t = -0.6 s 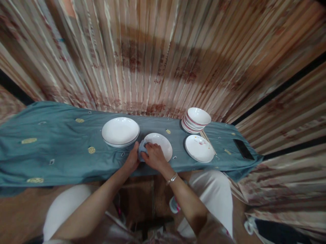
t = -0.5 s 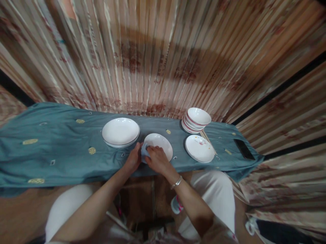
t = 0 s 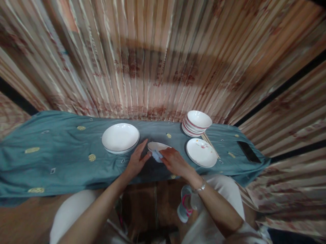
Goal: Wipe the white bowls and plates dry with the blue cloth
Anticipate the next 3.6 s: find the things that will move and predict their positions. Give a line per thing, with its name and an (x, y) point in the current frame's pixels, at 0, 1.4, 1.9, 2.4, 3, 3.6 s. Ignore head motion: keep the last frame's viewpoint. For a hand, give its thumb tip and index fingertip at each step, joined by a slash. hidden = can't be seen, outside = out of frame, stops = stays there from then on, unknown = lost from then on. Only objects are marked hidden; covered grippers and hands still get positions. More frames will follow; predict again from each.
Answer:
white red-rimmed bowl: (159, 150) (162, 142) stops
blue cloth: (157, 156) (167, 131) (166, 131) (170, 131) (173, 132) (164, 132)
left hand: (151, 153)/(149, 142) (157, 137)/(160, 137) unknown
right hand: (161, 159)/(159, 159) (165, 142)/(165, 131) (163, 140)/(161, 130) (170, 137)/(168, 127) (174, 136)/(173, 128) (159, 143)/(159, 132)

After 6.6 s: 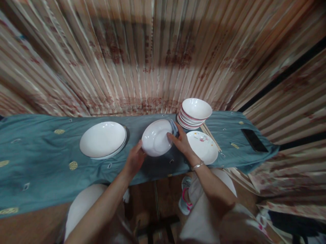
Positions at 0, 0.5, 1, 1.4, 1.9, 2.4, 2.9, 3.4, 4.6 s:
white red-rimmed bowl: (158, 138) (158, 140) (153, 141) stops
blue cloth: (174, 127) (172, 128) (165, 130) (156, 128) (157, 129) (162, 130) (168, 132) (167, 131) (150, 130)
left hand: (144, 139)/(149, 138) (146, 141)/(146, 138) (141, 135)/(142, 138) (141, 137)/(140, 139) (139, 138)/(141, 140) (137, 139)/(138, 142) (137, 139)/(137, 142) (137, 138)/(137, 141) (139, 138)/(139, 140)
right hand: (168, 133)/(171, 122) (167, 134)/(169, 121) (162, 137)/(162, 124) (154, 142)/(152, 126) (155, 139)/(154, 125) (161, 139)/(163, 125) (164, 141)/(168, 128) (161, 139)/(168, 126) (142, 146)/(143, 130)

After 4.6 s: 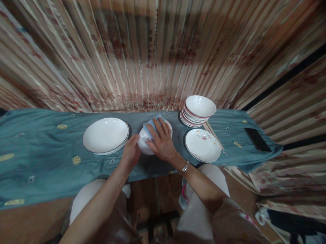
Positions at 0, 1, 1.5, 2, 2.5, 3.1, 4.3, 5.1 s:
blue cloth: (153, 126) (156, 125) (162, 125) (167, 127) (170, 130) (172, 123) (169, 125) (156, 128)
right hand: (145, 142)/(146, 126) (151, 136)/(151, 122) (160, 132)/(162, 120) (165, 134)/(168, 123) (165, 137)/(171, 124) (170, 132)/(172, 118) (169, 134)/(166, 119) (159, 138)/(153, 123)

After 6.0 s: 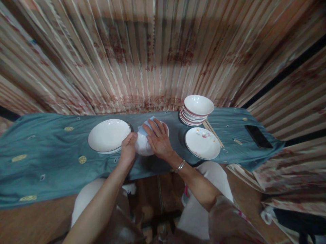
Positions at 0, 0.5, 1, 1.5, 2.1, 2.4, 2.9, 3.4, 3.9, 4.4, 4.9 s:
blue cloth: (147, 127) (159, 126) (163, 129) (154, 126) (150, 128) (157, 129) (163, 132) (168, 125) (169, 124) (161, 126) (146, 130)
left hand: (140, 134)/(138, 138) (137, 133)/(136, 138) (139, 133)/(137, 139) (141, 133)/(140, 139) (139, 132)/(138, 138) (138, 131)/(137, 138) (138, 132)/(136, 138) (142, 134)/(142, 138) (145, 136)/(145, 135) (143, 136)/(141, 132) (142, 135)/(138, 133)
right hand: (148, 137)/(142, 126) (158, 133)/(159, 120) (161, 134)/(164, 121) (150, 136)/(151, 122) (145, 141)/(146, 126) (154, 137)/(158, 122) (158, 139)/(165, 126) (167, 130)/(167, 119) (168, 128)/(167, 118) (159, 134)/(160, 120) (141, 146)/(140, 130)

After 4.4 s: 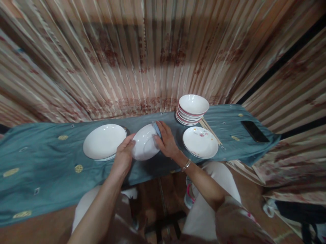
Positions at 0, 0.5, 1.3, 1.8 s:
blue cloth: (157, 129) (142, 134) (156, 134) (158, 138)
left hand: (139, 140)/(137, 136) (137, 140)/(134, 137) (131, 139)/(129, 141) (128, 139)/(128, 141)
right hand: (155, 136)/(156, 122) (138, 151)/(136, 134) (150, 144)/(157, 126) (151, 148)/(160, 132)

